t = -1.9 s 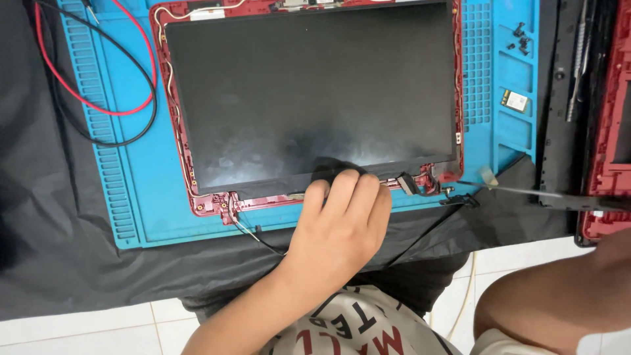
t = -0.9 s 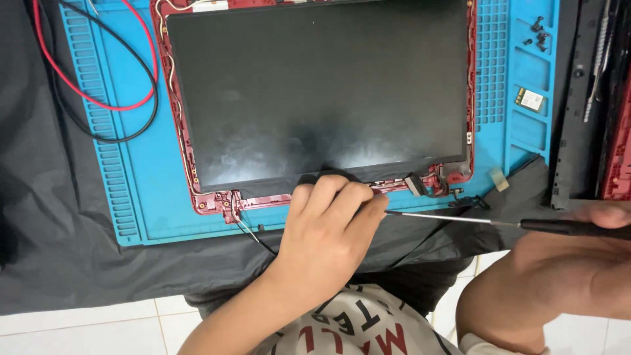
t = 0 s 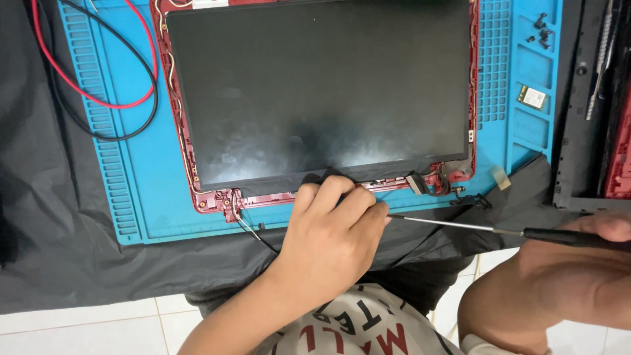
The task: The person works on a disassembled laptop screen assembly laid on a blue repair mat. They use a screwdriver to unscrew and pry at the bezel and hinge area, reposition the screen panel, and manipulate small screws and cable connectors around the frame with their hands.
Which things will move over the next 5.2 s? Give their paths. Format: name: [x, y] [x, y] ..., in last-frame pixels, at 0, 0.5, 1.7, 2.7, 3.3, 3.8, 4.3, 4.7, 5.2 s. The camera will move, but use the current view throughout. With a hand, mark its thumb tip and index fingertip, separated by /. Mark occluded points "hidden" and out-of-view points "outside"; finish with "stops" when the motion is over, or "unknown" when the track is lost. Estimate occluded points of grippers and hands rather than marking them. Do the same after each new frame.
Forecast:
black-handled screwdriver: [540, 235] [541, 231] hidden hidden hidden [624, 145] [615, 150] [623, 145] outside
left hand: [383, 224]/[381, 211] [385, 223]/[381, 214] [401, 235]/[400, 175] [407, 226]/[399, 173] [407, 227]/[398, 175] [408, 230]/[398, 178] stops

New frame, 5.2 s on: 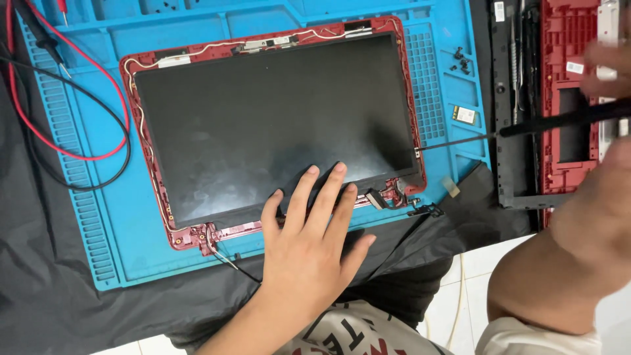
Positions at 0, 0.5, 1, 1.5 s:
black-handled screwdriver: [519, 129] [507, 136] [502, 134] [503, 144]
right hand: outside/[612, 76] [583, 138]/[573, 126] [554, 135]/[560, 133] [601, 161]/[586, 149]

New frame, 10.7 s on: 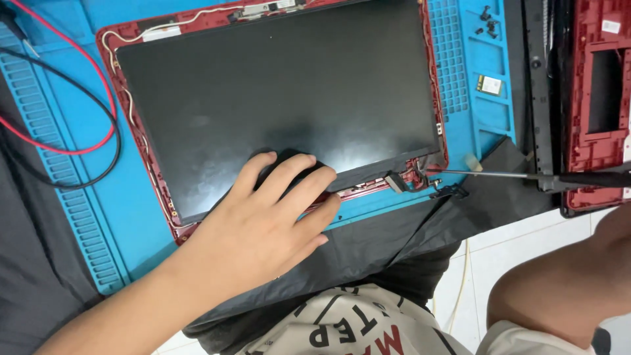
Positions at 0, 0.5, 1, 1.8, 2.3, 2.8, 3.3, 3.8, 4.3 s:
black-handled screwdriver: hidden hidden hidden [561, 216] [572, 224] [566, 216] [559, 224] [563, 197] [553, 245]
left hand: [320, 239]/[330, 197] [317, 239]/[327, 196] [318, 241]/[328, 202] [317, 243]/[330, 204] [317, 246]/[330, 209] [317, 250]/[330, 213] [317, 250]/[329, 213] [317, 248]/[331, 216] [305, 235]/[320, 213]

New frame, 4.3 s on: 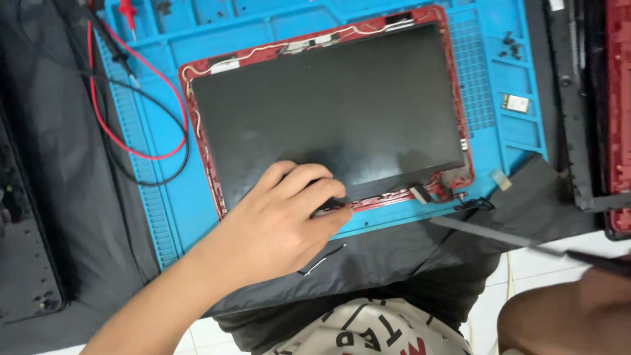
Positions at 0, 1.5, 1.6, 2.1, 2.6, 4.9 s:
black-handled screwdriver: [580, 256] [478, 252] [473, 252] [543, 214] [606, 180] [571, 156]
left hand: [328, 233]/[342, 214] [343, 244]/[333, 236] [342, 245]/[334, 235] [354, 262]/[357, 204] [347, 249]/[353, 191] [348, 245]/[356, 188]
right hand: [596, 296]/[622, 276] [543, 352]/[533, 312] [542, 314]/[530, 281] unknown

